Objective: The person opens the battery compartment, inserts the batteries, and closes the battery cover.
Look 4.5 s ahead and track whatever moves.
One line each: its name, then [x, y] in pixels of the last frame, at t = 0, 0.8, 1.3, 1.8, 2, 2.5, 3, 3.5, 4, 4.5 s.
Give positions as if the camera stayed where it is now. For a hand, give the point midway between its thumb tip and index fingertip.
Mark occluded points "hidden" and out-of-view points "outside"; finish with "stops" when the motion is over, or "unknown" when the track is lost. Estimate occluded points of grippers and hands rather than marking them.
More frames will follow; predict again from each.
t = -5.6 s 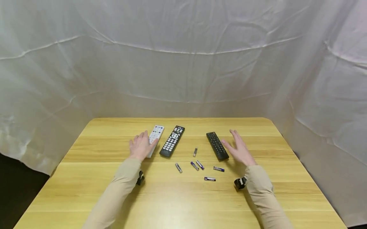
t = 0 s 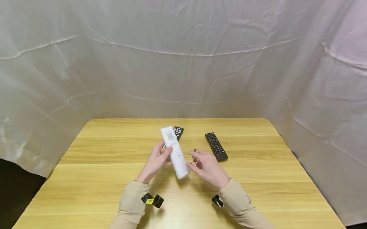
white battery cover: [181, 164] [180, 163] [183, 164] [184, 165] [184, 165] [185, 165] [184, 166] [185, 166] [187, 165] [194, 162]
right hand: [188, 159] [180, 161] [181, 164] [182, 163] [182, 163] [182, 164] [183, 164] [184, 165] [184, 164] [193, 159]

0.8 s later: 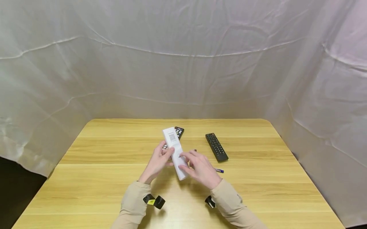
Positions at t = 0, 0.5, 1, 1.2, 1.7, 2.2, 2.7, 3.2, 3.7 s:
white battery cover: [181, 163] [183, 164] [184, 165] [184, 165] [185, 166] [185, 166] [186, 166] [187, 165] [195, 162]
right hand: [181, 162] [182, 164] [182, 163] [183, 164] [183, 164] [183, 165] [184, 165] [185, 164] [193, 160]

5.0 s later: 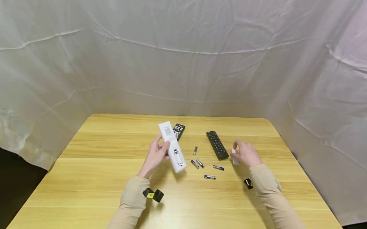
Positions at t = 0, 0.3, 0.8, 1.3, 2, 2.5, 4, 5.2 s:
white battery cover: [235, 157] [236, 160] [239, 163] [239, 163] hidden hidden [239, 160] [239, 160]
blue and silver battery: [218, 167] [218, 167] [218, 167] [218, 167] [218, 167] [218, 168] [213, 153] [192, 155]
right hand: [233, 153] [235, 155] [237, 158] [236, 158] [227, 160] [220, 168] [213, 153] [195, 157]

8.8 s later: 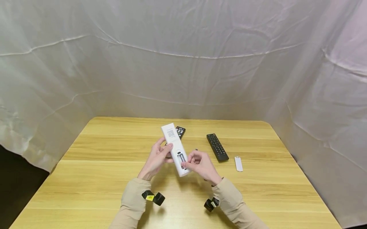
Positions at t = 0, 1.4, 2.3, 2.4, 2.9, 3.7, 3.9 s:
blue and silver battery: hidden [208, 179] [208, 177] [208, 177] [208, 175] [205, 167] [205, 164]
right hand: [187, 165] [211, 179] [211, 179] [211, 179] [211, 177] [206, 169] [205, 166]

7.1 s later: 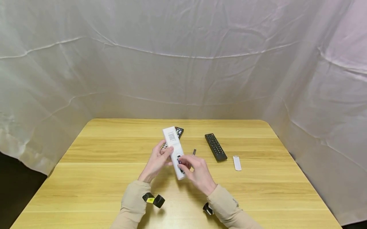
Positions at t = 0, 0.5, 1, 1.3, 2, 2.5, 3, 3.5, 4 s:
right hand: [179, 164] [180, 164] [179, 163] [179, 163] [180, 164] [180, 164] [180, 164] [181, 163] [189, 156]

